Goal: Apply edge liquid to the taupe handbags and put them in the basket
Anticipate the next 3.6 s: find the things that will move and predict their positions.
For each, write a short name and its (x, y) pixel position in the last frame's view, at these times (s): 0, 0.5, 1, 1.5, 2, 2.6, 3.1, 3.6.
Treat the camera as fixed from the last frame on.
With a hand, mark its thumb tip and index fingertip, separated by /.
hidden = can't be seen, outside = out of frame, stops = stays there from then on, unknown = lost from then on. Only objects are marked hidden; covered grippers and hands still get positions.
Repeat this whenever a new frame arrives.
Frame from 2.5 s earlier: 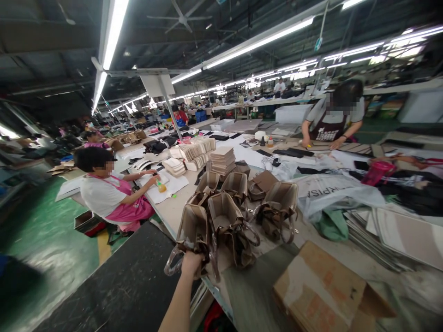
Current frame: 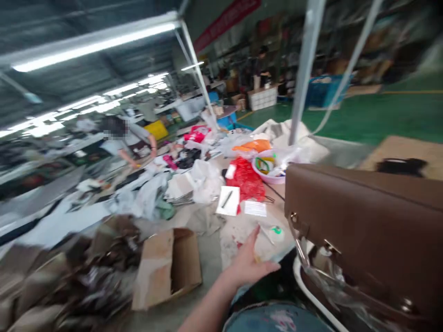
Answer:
taupe handbag with wrapped handles: hidden (155, 258) (127, 282) (141, 271) (140, 261) (132, 260) (134, 261) (130, 271)
left hand: (273, 269)/(257, 229) (129, 309)/(134, 303) (114, 312)/(113, 319) (121, 304)/(123, 304) (104, 287)/(113, 275) (140, 282)/(140, 282) (121, 325)/(134, 326) (140, 289)/(145, 286)

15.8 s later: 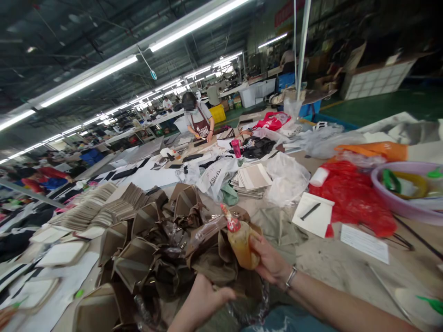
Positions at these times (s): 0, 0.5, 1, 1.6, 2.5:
taupe handbag with wrapped handles: (215, 249) (219, 242) (224, 238) (207, 252) (218, 266)
squeeze bottle of amber edge liquid: (242, 242) (240, 246) (248, 266) (300, 235) (268, 228)
left hand: (230, 283)/(228, 265) (229, 265)/(225, 248) (223, 256)/(223, 244) (192, 222)/(194, 213) (208, 227)/(209, 220)
right hand: (249, 240)/(240, 235) (247, 240)/(237, 237) (259, 258)/(241, 249) (304, 236)/(299, 223) (280, 233)/(270, 227)

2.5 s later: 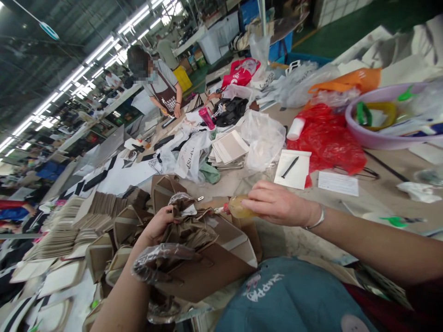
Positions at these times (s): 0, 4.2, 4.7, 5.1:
taupe handbag with wrapped handles: (202, 256) (209, 244) stops
squeeze bottle of amber edge liquid: (242, 207) (255, 205) (264, 220) (264, 220)
left hand: (182, 221)/(183, 213) (196, 207)/(195, 206) (198, 205)/(197, 205) unknown
right hand: (255, 209)/(244, 206) (262, 208)/(254, 203) (272, 220)/(264, 217) (272, 219)/(263, 217)

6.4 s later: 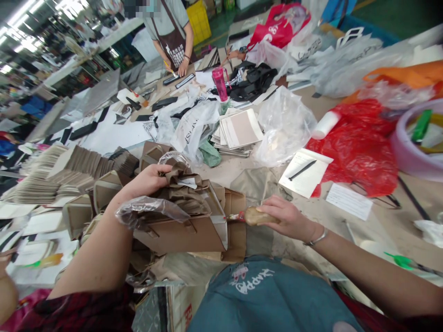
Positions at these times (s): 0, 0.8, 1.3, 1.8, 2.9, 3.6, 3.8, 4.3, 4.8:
taupe handbag with wrapped handles: (192, 233) (189, 225) (188, 231) (189, 237) (189, 244) (188, 255) (188, 261) (187, 272) (187, 269)
squeeze bottle of amber edge liquid: (255, 216) (251, 220) (254, 222) (256, 225) (257, 224) (259, 229) (260, 235) (262, 240) (261, 243)
right hand: (263, 221)/(257, 211) (257, 224)/(250, 218) (255, 227)/(253, 216) (257, 230)/(255, 219) (260, 232)/(256, 219) (262, 235)/(258, 223) (262, 240)/(259, 228) (263, 246)/(260, 233) (265, 247)/(259, 235)

